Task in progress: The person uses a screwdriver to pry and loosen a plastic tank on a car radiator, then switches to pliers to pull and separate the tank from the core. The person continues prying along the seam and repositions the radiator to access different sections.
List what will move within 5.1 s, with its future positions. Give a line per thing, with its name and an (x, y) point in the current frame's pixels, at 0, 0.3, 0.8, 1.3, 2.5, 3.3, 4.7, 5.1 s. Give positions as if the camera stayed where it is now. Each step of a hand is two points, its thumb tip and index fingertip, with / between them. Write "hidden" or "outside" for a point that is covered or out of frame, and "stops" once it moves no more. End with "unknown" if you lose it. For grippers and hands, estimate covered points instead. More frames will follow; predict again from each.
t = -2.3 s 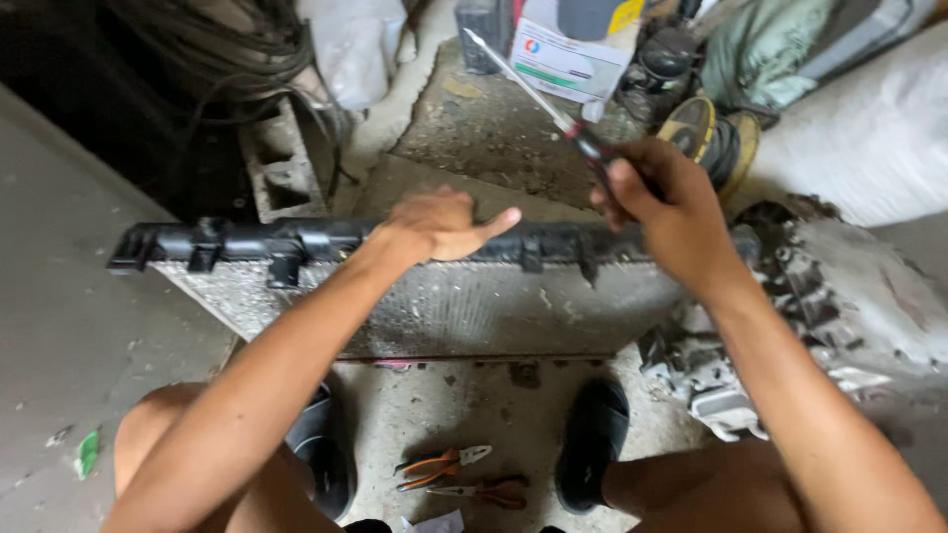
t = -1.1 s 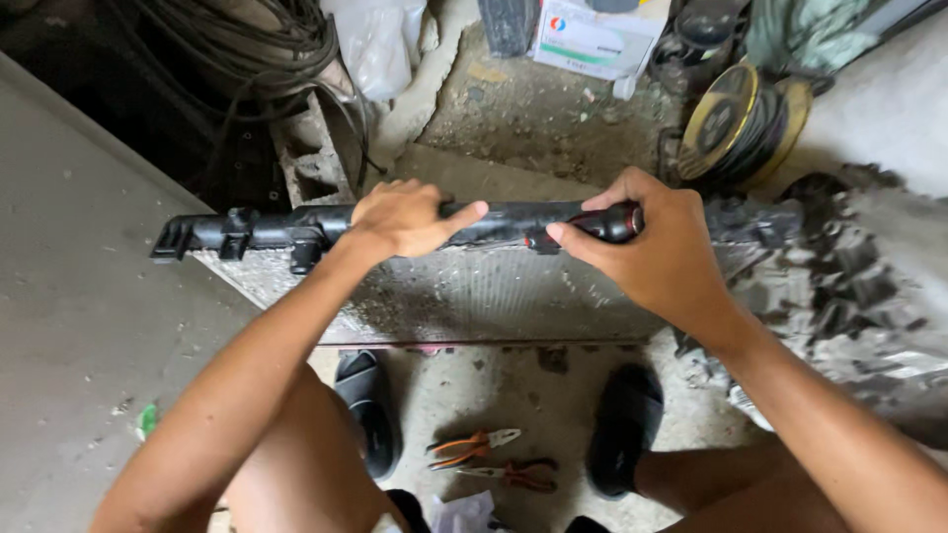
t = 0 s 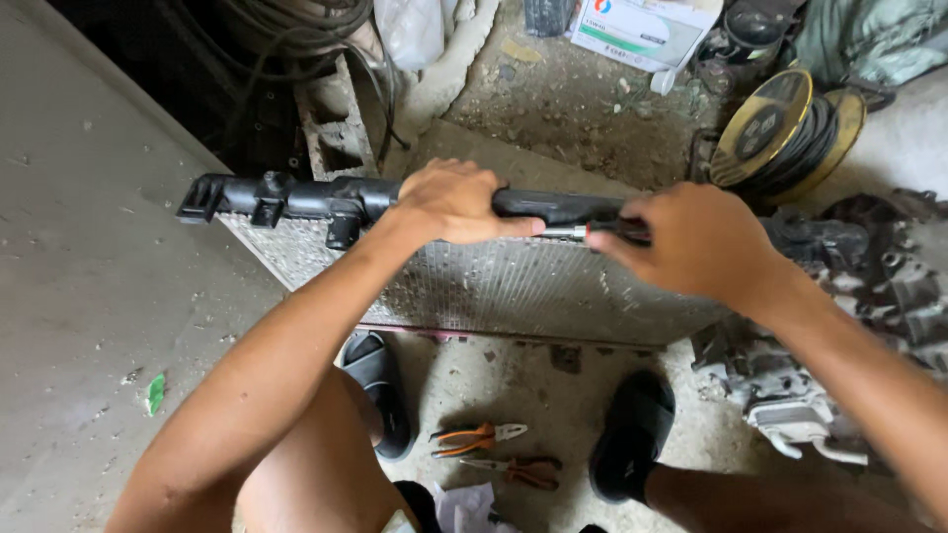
black and red screwdriver: (581, 232) (584, 236) (600, 234) (609, 229) (614, 215) (611, 221) (617, 205) (617, 204)
car radiator with black plastic tank: (507, 271) (518, 278) (519, 277) (524, 274) (532, 262) stops
left hand: (545, 234)/(492, 213) (558, 253)/(499, 225) (568, 247)/(506, 222) (574, 225)/(517, 208) (568, 200)/(498, 200) (580, 189)/(509, 196) stops
right hand: (602, 248)/(642, 246) (589, 250)/(662, 245) (602, 260)/(669, 239) (606, 250)/(670, 234) (600, 229)/(675, 231) (600, 230)/(682, 251) (613, 224)/(693, 197) (610, 220)/(688, 195)

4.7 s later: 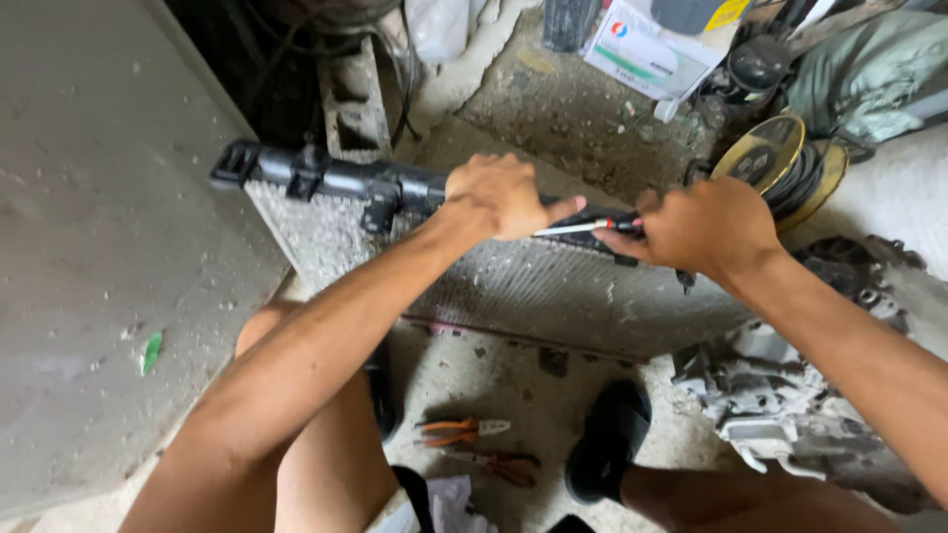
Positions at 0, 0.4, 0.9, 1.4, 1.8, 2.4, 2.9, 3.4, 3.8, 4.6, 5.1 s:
black and red screwdriver: (610, 224) (610, 222) (610, 237) (613, 227) (617, 232) (619, 227) (659, 188) (489, 120) (459, 121) (530, 112) (529, 114)
car radiator with black plastic tank: (521, 271) (521, 270) (523, 272) (525, 272) (526, 271) (528, 269) (528, 273) (540, 272) stops
left hand: (587, 203)/(510, 211) (582, 205)/(510, 206) (585, 205)/(507, 217) (586, 208)/(516, 199) (588, 205)/(515, 208) (588, 203)/(523, 188) (544, 186)/(488, 218) (492, 185)/(475, 184) (469, 195)/(468, 201) (515, 209)/(474, 196) (563, 204)/(513, 190)
right hand: (604, 241)/(681, 225) (603, 236)/(676, 222) (596, 249)/(681, 272) (603, 238)/(672, 225) (606, 240)/(681, 246) (606, 245)/(677, 243) (698, 104)/(706, 118) (428, 57)/(465, 109) (402, 67)/(434, 103) (483, 17)/(483, 52) (477, 29)/(502, 64)

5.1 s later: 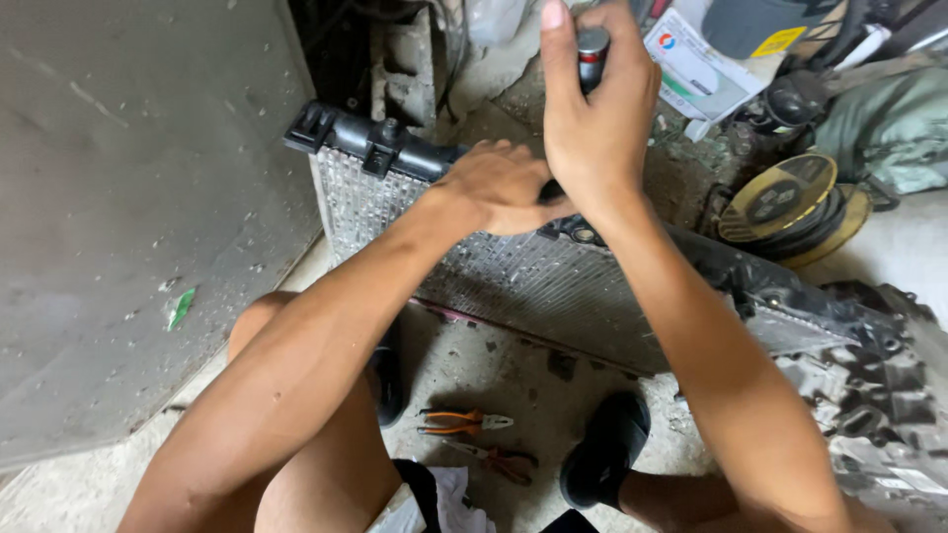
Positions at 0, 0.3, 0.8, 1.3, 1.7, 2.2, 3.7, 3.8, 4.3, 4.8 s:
black and red screwdriver: (585, 111) (604, 124) (594, 120) (569, 132) (550, 131) (533, 151) hidden hidden (574, 150) (569, 154)
left hand: (595, 207)/(540, 185) (593, 211)/(564, 179) (580, 205)/(552, 175) (571, 200)/(553, 193) (557, 204)/(535, 197) (588, 98)/(590, 21) (592, 123)/(616, 95) (578, 117)/(601, 91) (570, 118)/(588, 99) (577, 113)/(588, 99)
right hand: (551, 14)/(565, 54) (590, 26)/(593, 58) (584, 14)/(576, 46) (633, 85)/(587, 92) (564, 257)/(609, 206) (553, 250)/(598, 201) (575, 239)/(623, 192) (576, 240)/(626, 194) (567, 244)/(617, 191) (568, 246)/(621, 200)

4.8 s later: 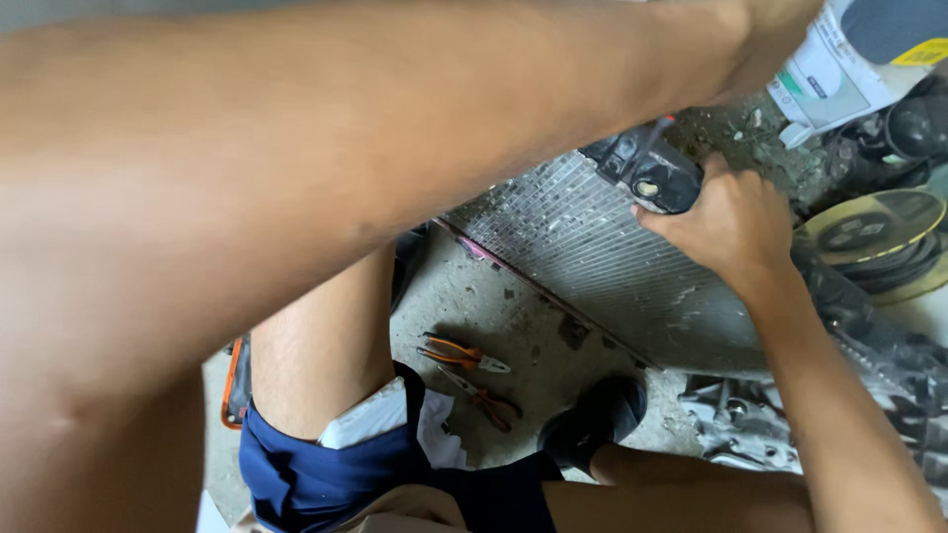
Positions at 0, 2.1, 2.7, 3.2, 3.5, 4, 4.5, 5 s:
black and red screwdriver: (671, 117) hidden (503, 330) (557, 262) (558, 268) (558, 271) (563, 271) (578, 268)
car radiator with black plastic tank: (622, 244) (613, 233) (612, 231) (611, 229) (609, 228) (611, 221) (610, 232) (610, 233)
left hand: (698, 71)/(716, 57) (611, 109)/(583, 83) (489, 339)/(484, 329) (553, 294)/(535, 256) (563, 298)/(555, 269) (561, 318)/(553, 266) (563, 296)/(553, 269) (570, 286)/(588, 297)
right hand: (638, 216)/(712, 182) (632, 212)/(702, 177) (627, 213)/(695, 180) (628, 201)/(701, 173) (630, 203)/(704, 169) (626, 193)/(707, 160) (630, 212)/(702, 176) (631, 214)/(702, 192)

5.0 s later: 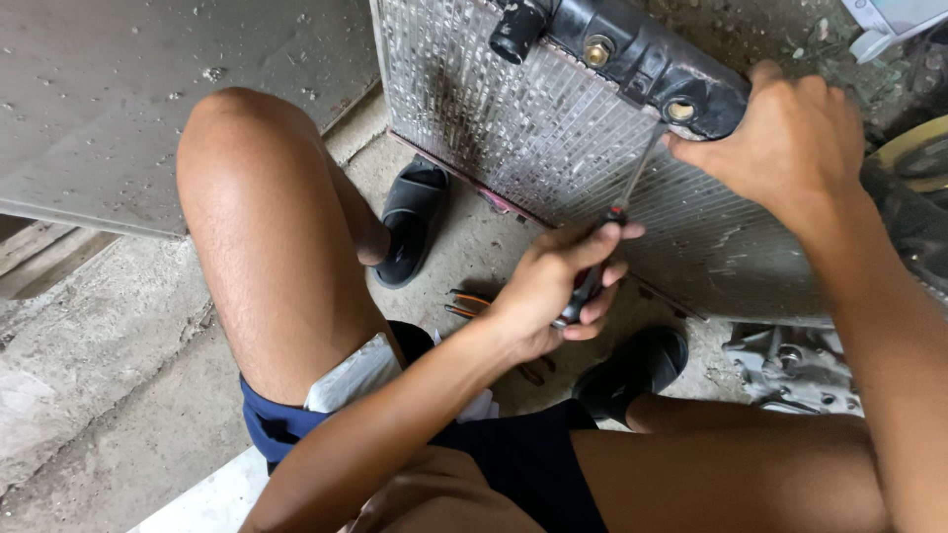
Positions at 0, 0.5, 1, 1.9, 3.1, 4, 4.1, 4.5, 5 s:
black and red screwdriver: (616, 215) (585, 229) (588, 225) (594, 220) (588, 226) (581, 202) (583, 195) (575, 210) (574, 228)
car radiator with black plastic tank: (652, 175) (644, 178) (645, 179) (635, 179) (638, 167) (613, 171) (619, 166) (628, 183) (627, 189)
left hand: (606, 235)/(628, 246) (576, 267)/(560, 225) (587, 259)/(574, 238) (582, 236)/(604, 246) (583, 248)/(588, 222) (581, 218)/(574, 205) (577, 217)/(561, 193) (567, 230)/(583, 234) (576, 244)/(578, 231)
right hand: (677, 151)/(763, 117) (664, 156)/(752, 99) (662, 155)/(750, 109) (654, 150)/(732, 106) (656, 147)/(721, 112) (642, 138)/(709, 100) (646, 133)/(698, 104) (646, 150)/(705, 118) (649, 155)/(705, 120)

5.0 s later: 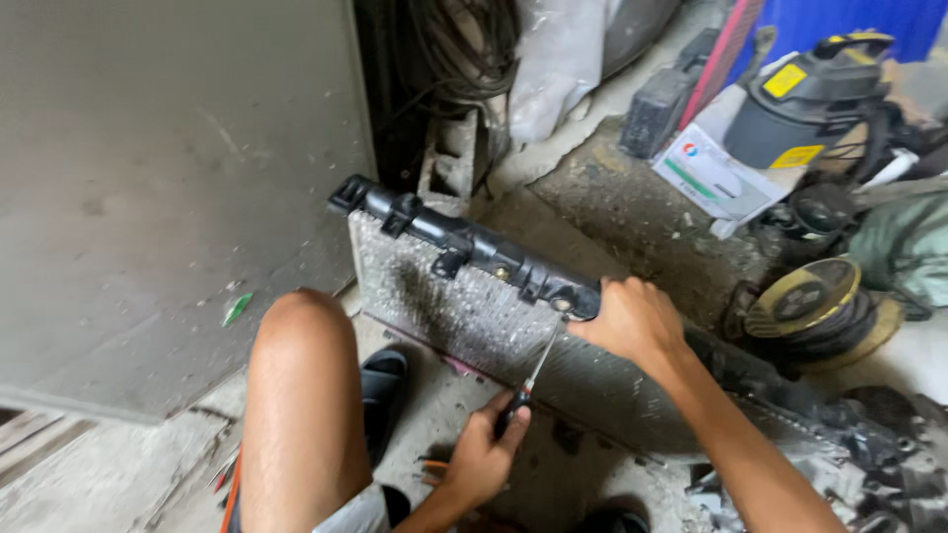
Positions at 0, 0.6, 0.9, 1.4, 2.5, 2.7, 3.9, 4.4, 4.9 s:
black and red screwdriver: (524, 392) (492, 379) (518, 387) (519, 379) (511, 387) (518, 386) (522, 377) (495, 385) (496, 388)
left hand: (527, 407)/(529, 394) (496, 393)/(502, 391) (522, 401)/(523, 400) (526, 400)/(519, 387) (518, 409)/(505, 395) (516, 401)/(532, 415) (535, 390)/(517, 374) (493, 412)/(478, 389) (493, 415)/(471, 382)

